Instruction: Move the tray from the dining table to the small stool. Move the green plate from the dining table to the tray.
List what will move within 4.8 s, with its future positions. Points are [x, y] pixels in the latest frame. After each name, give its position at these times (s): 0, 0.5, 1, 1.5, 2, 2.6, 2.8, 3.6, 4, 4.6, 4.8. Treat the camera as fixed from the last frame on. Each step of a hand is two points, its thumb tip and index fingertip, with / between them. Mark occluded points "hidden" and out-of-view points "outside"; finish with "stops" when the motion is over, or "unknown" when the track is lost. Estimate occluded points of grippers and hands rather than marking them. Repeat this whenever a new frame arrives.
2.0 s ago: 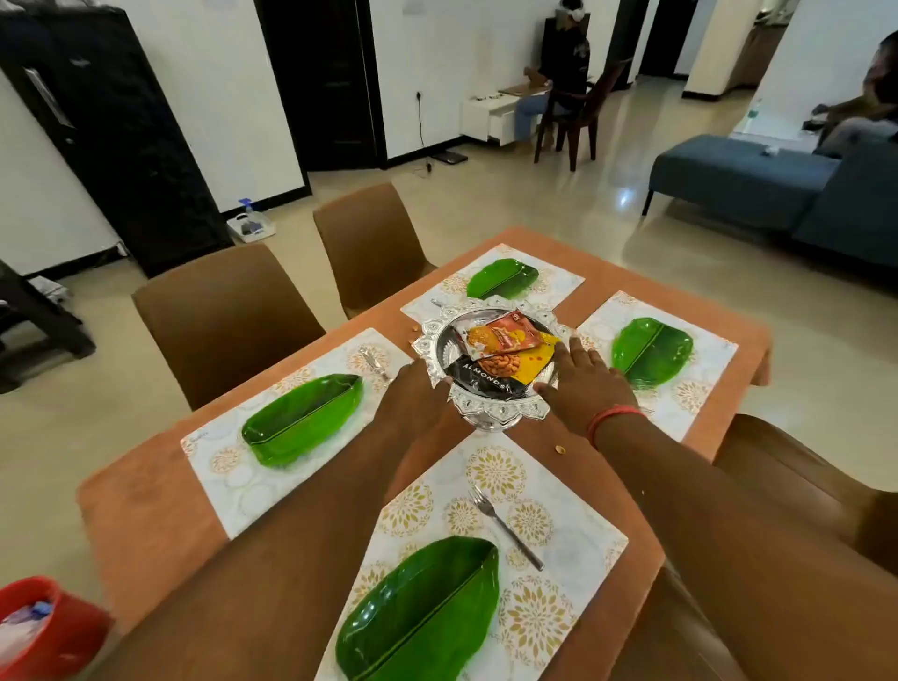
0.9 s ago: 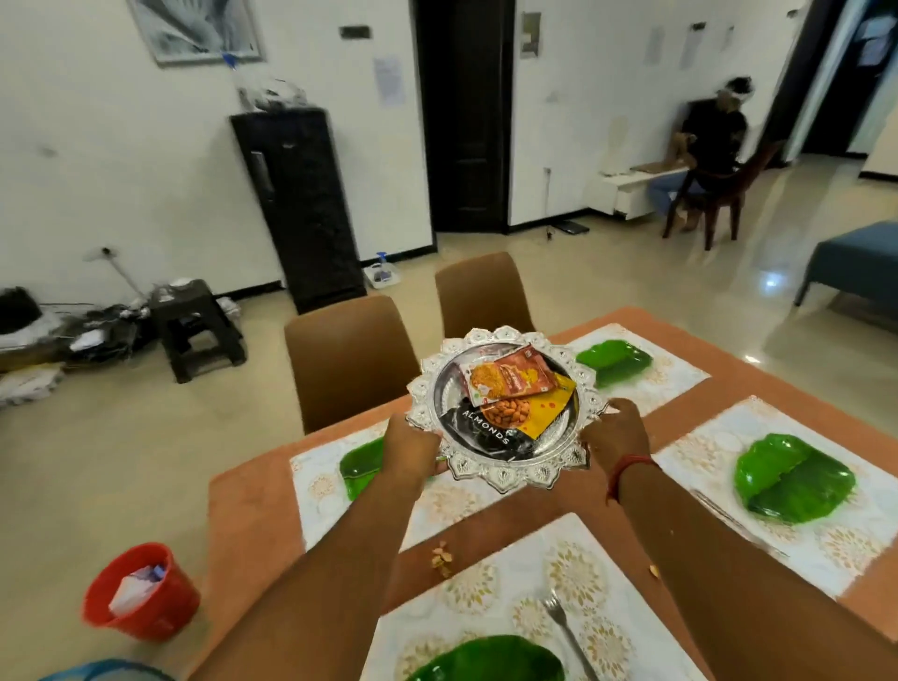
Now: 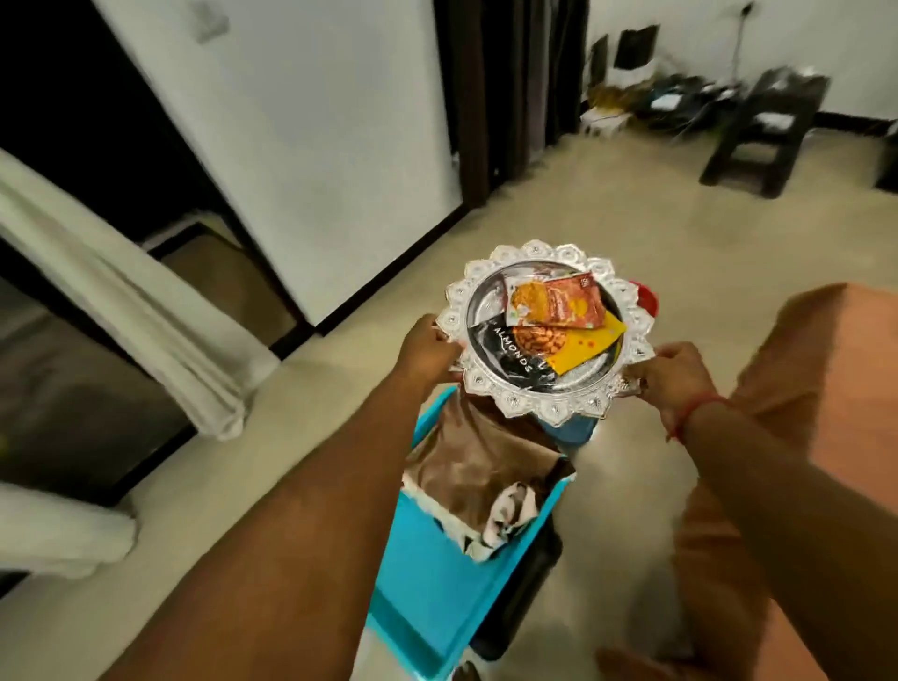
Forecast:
ornate silver tray with snack packets: [544, 330] [391, 475] [374, 556] [382, 562] [378, 566] hidden hidden hidden hidden hidden hidden
left hand: [462, 348]/[461, 332] [320, 514]/[308, 502] [304, 615]/[291, 608] [314, 617]/[297, 611] [360, 556]/[337, 520] [656, 413]/[635, 356] outside outside outside outside outside
right hand: [616, 383]/[643, 363] [457, 505]/[470, 483] [442, 569]/[450, 546] [452, 572]/[456, 548] [436, 541]/[459, 518] [718, 430]/[779, 393] outside outside outside outside unknown

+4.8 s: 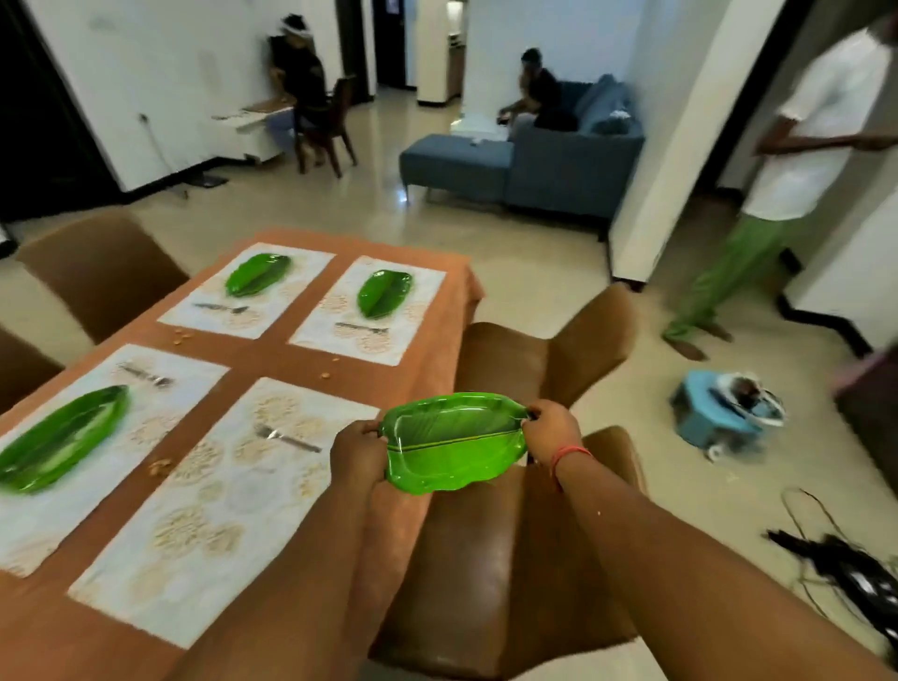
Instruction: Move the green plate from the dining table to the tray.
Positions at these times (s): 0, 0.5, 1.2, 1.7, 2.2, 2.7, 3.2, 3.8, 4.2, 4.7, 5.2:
green leaf-shaped plate: [453, 441] [698, 428] [707, 317] [658, 255] [582, 216] [486, 213] [426, 241] [398, 296] [399, 307] [391, 307] [298, 267]
left hand: [384, 442]/[388, 434] [654, 410]/[657, 397] [681, 291]/[684, 283] [638, 234]/[642, 227] [568, 207]/[570, 199] [486, 195]/[483, 194] [453, 227]/[452, 224] [434, 267]/[439, 265] [429, 273]/[427, 273] [417, 276]/[415, 278] [330, 244]/[329, 237]
right hand: [529, 427]/[519, 420] [825, 447]/[809, 435] [787, 316]/[778, 309] [710, 246]/[705, 241] [618, 197]/[613, 196] [507, 187]/[500, 187] [417, 207]/[412, 209] [388, 262]/[377, 273] [380, 276]/[374, 290] [371, 271]/[369, 282] [289, 232]/[282, 242]

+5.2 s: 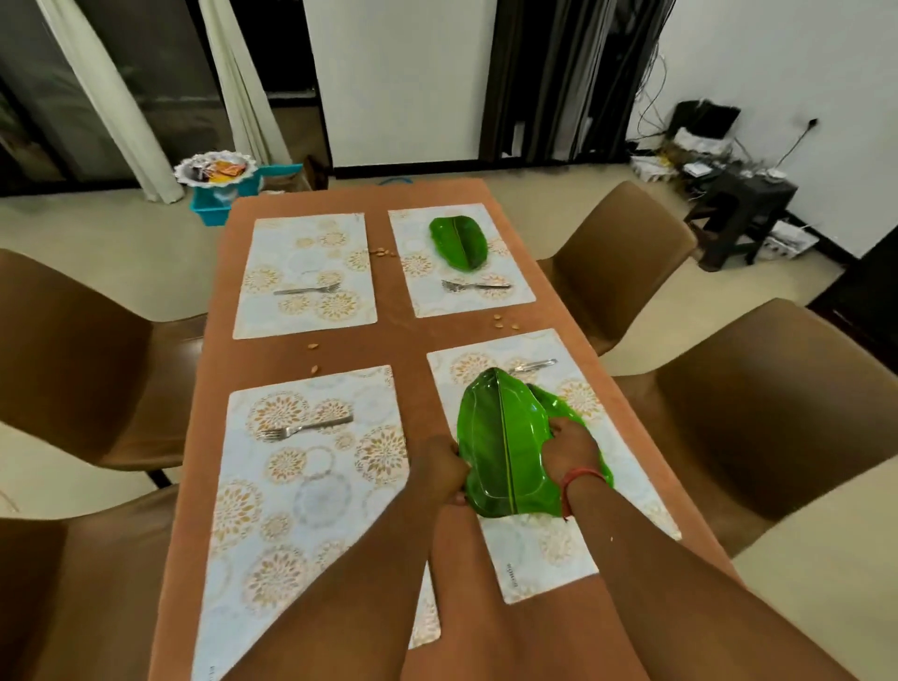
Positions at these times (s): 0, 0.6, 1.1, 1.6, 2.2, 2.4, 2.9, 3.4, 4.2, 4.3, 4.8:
green leaf-shaped plate: [505, 444] [563, 442] [564, 442] [662, 418] outside outside outside outside [823, 159] [796, 153] [670, 116]
left hand: [462, 469]/[469, 470] [537, 467]/[534, 466] [541, 463]/[538, 460] [630, 423]/[626, 420] outside outside outside outside [812, 162]/[804, 163] [789, 155]/[781, 158] [667, 122]/[672, 119]
right hand: [555, 446]/[546, 431] [602, 449]/[585, 425] [603, 448]/[587, 422] [710, 455]/[694, 421] outside outside outside outside [842, 169]/[832, 160] [813, 162]/[802, 155] [677, 121]/[670, 112]

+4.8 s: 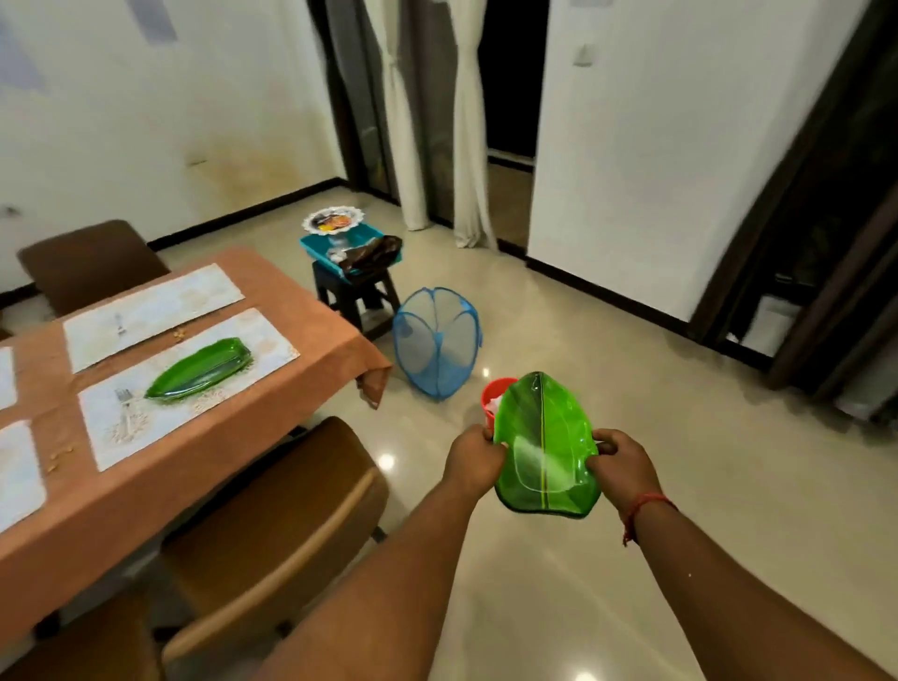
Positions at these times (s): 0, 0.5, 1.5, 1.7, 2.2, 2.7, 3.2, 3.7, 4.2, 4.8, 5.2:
green leaf-shaped plate: [544, 445] [421, 308] [212, 298] [193, 314] [181, 325] [183, 315] [231, 249] [360, 210] [494, 198] [507, 168] [451, 140]
left hand: [500, 448]/[500, 451] [395, 327]/[392, 331] [215, 346]/[217, 353] [203, 367]/[207, 370] [206, 374]/[205, 379] [206, 365]/[204, 368] [230, 295]/[228, 295] [347, 234]/[343, 244] [476, 223]/[476, 224] [493, 184]/[491, 186] [440, 161]/[436, 164]
right hand: [589, 471]/[583, 441] [459, 324]/[447, 309] [236, 310]/[221, 315] [216, 326]/[198, 331] [201, 346]/[182, 353] [203, 339]/[184, 347] [251, 269]/[239, 271] [381, 228]/[376, 227] [511, 211]/[507, 209] [522, 182]/[517, 178] [464, 155]/[458, 151]

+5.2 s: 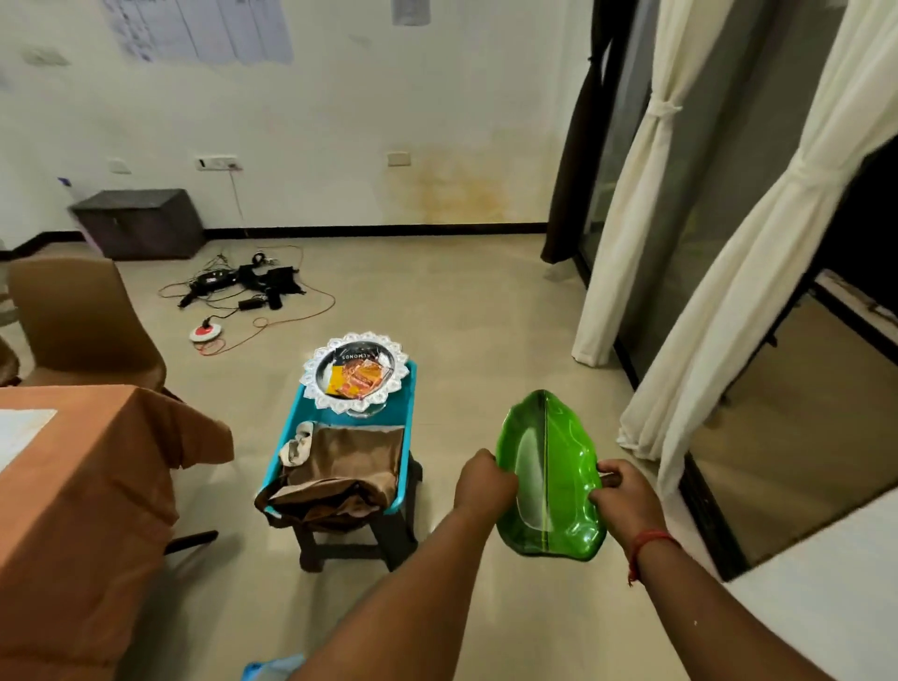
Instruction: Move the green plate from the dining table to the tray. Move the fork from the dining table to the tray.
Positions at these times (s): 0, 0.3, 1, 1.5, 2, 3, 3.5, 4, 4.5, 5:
green leaf-shaped plate: [549, 476] [501, 365] [373, 287] [350, 325] [344, 340] [340, 294] [340, 294] hidden hidden hidden
left hand: [503, 480]/[499, 473] [469, 391]/[461, 390] [367, 322]/[371, 328] [351, 363]/[352, 373] [350, 380]/[352, 388] [315, 295]/[290, 299] [294, 203]/[264, 200] [217, 217]/[182, 219] [63, 247]/[16, 269] outside
right hand: [593, 502]/[590, 472] [534, 379]/[527, 362] [399, 304]/[387, 302] [370, 341]/[359, 345] [365, 349]/[349, 357] [320, 295]/[306, 290] [295, 195]/[273, 192] [221, 203]/[196, 210] [59, 255]/[24, 258] outside

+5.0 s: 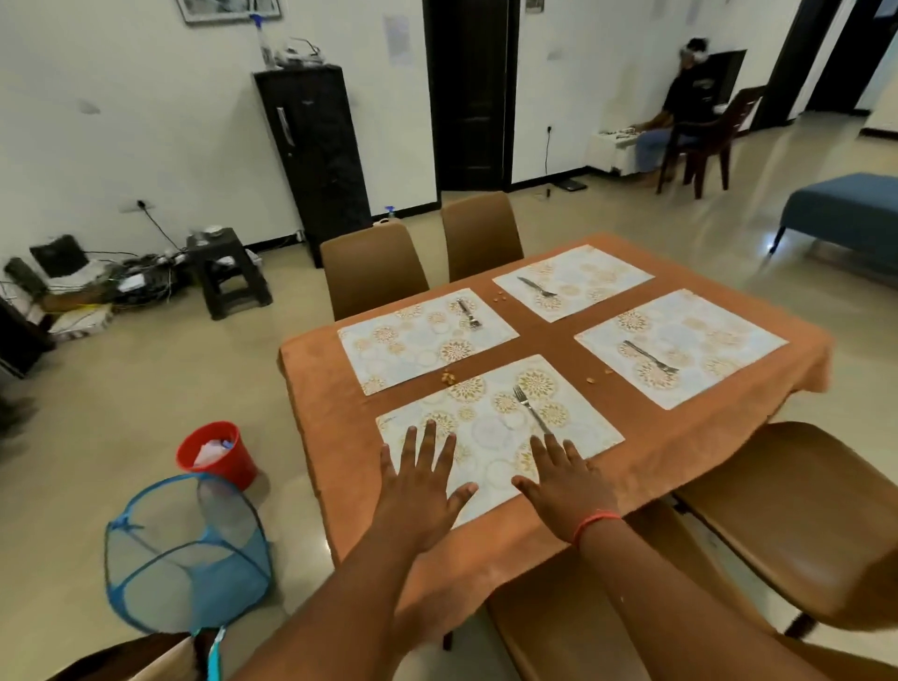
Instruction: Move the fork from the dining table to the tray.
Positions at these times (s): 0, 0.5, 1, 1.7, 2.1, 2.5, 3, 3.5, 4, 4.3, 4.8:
silver fork: [533, 411] [533, 411] [524, 400] [550, 401] [685, 473] outside outside outside outside outside [885, 263]
left hand: [472, 481]/[450, 430] [442, 417]/[431, 390] [444, 407]/[429, 396] [481, 397]/[472, 381] [624, 458]/[622, 419] outside outside outside outside outside outside/[855, 262]
right hand: [514, 472]/[535, 432] [501, 430]/[524, 412] [529, 408]/[534, 405] [550, 408]/[558, 408] [675, 476]/[677, 479] outside outside outside outside outside outside

